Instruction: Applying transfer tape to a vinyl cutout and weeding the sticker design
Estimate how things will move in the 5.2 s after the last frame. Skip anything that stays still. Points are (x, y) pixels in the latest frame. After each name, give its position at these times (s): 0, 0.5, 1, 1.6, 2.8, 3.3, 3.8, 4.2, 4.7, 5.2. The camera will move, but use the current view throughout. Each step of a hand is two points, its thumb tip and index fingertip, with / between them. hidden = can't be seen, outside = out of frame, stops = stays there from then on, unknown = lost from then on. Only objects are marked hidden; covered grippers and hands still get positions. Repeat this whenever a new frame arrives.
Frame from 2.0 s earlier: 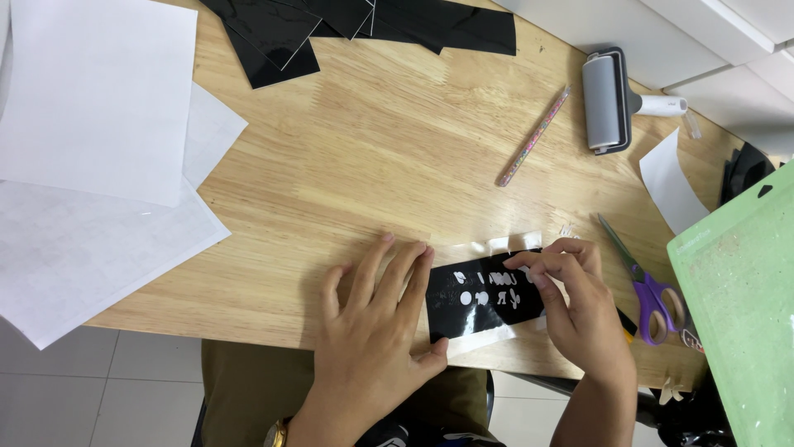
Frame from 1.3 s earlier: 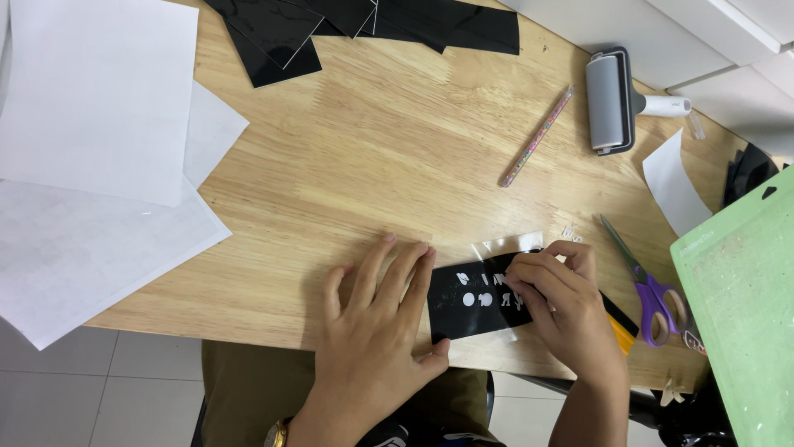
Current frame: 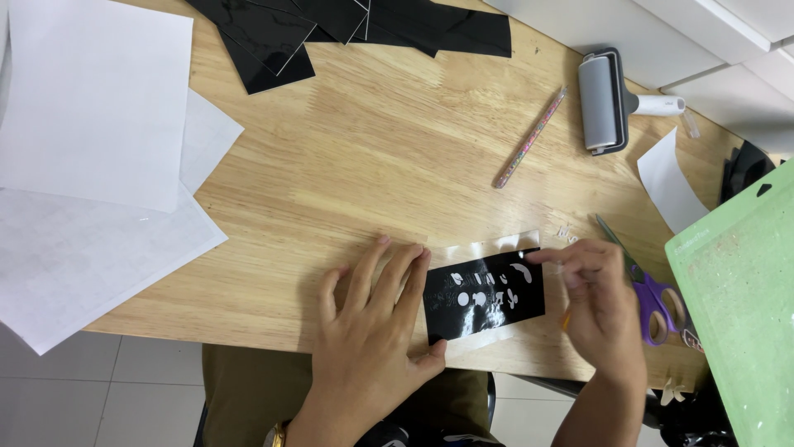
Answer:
right hand: (576, 269)/(571, 275) (630, 280)/(600, 231) (475, 301)/(475, 298) (470, 296)/(464, 295) (476, 299)/(469, 292) (481, 296)/(476, 292) (495, 299)/(488, 296) (495, 305)/(488, 303) (599, 261)/(591, 261) (591, 261)/(583, 260)

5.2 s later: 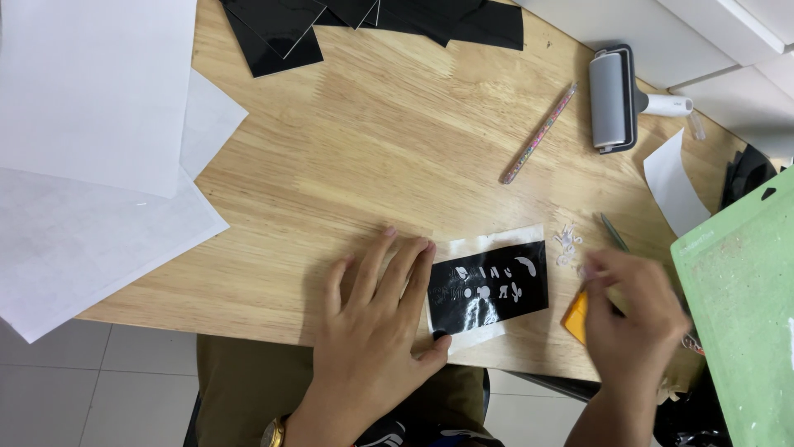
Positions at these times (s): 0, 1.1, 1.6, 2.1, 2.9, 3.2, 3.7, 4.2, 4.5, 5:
small round white cutout: (468, 293) (468, 293) (468, 293) (467, 294) (609, 263) (606, 261) hidden hidden hidden hidden
right hand: (597, 260)/(590, 260) (479, 296)/(476, 294) (476, 293)/(478, 292) (471, 296)/(472, 288) (617, 265)/(612, 264) (615, 259)/(613, 257) (474, 277)/(471, 269) (473, 269)/(471, 267) (476, 268)/(476, 271) (611, 253)/(606, 256)

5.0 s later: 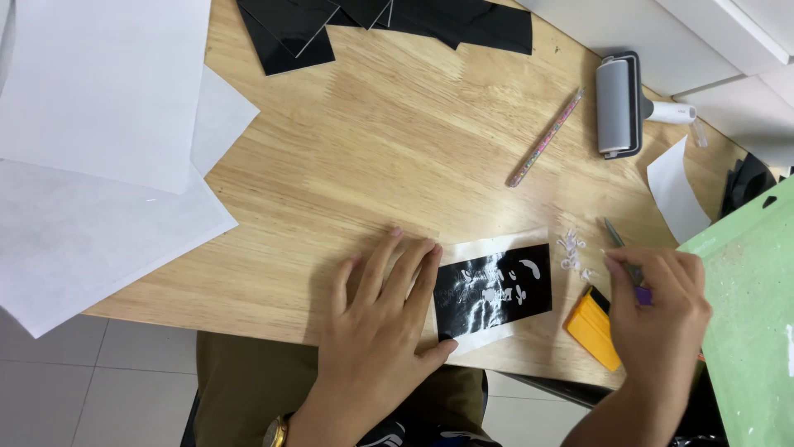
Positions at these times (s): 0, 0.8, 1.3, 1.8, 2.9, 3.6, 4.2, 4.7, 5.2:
right hand: (615, 258)/(610, 260) (474, 282)/(471, 278) (471, 278)/(464, 271) (469, 277)/(465, 273) (494, 280)/(490, 275) (622, 265)/(596, 250) (583, 251)/(587, 252) (481, 277)/(471, 275) (480, 270)/(477, 269)

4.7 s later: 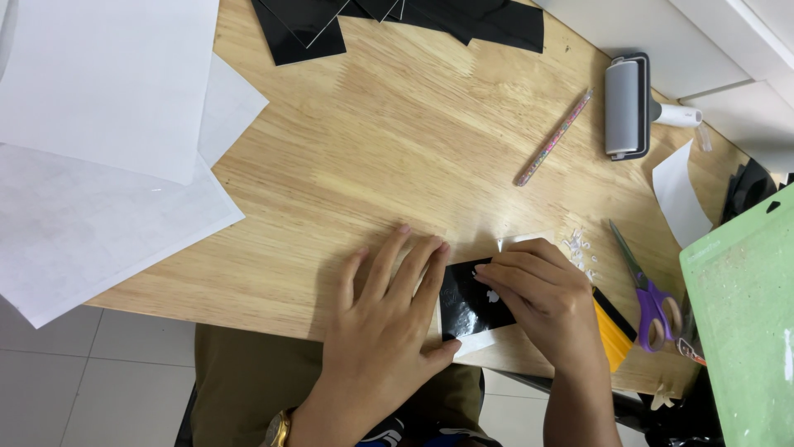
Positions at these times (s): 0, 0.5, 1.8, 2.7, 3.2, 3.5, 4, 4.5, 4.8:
black vinyl sheet with transfer tape: (498, 294) (499, 294) (531, 323) (507, 309) stops
left hand: (453, 338)/(444, 249) (451, 339)/(445, 250) (532, 367)/(489, 270) (491, 342)/(479, 253) (503, 341)/(477, 252) (498, 340)/(477, 252) (504, 338)/(476, 252) (493, 340)/(474, 252) (490, 342)/(474, 252)
right hand: (488, 274)/(478, 272) (487, 267)/(484, 266) (530, 335)/(536, 333) (499, 318)/(502, 314) (499, 317)/(497, 315) (496, 310)/(499, 312) (497, 314)/(496, 313) (500, 306)/(499, 301) (516, 303)/(513, 298)

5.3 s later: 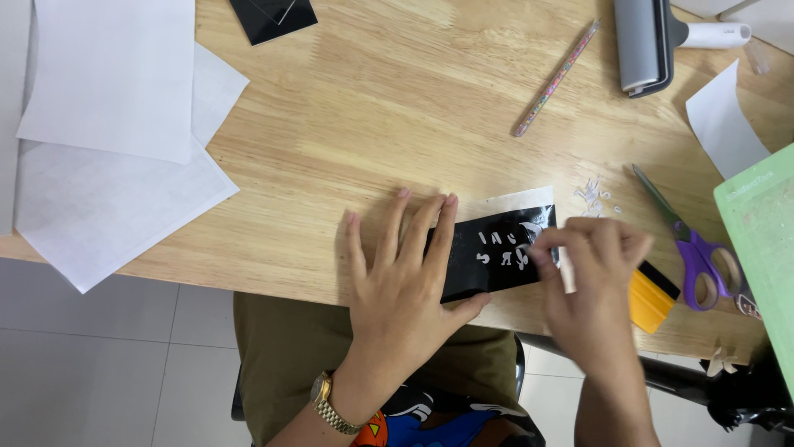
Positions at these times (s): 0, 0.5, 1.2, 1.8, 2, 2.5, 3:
small white apple-shaped cutout: (483, 258) (483, 258) (477, 258) (480, 258) (485, 260) (537, 259) hidden
left hand: (490, 290)/(451, 199) (486, 292)/(452, 200) (483, 293)/(449, 199) (484, 292)/(472, 224) (482, 298)/(474, 228) (483, 297)/(475, 228) (476, 299)/(475, 227)
right hand: (533, 251)/(533, 246) (625, 216)/(619, 206) (482, 254)/(485, 254) (485, 255)/(485, 250) (498, 257)/(490, 256) (551, 256)/(541, 258) (684, 261)/(643, 226)

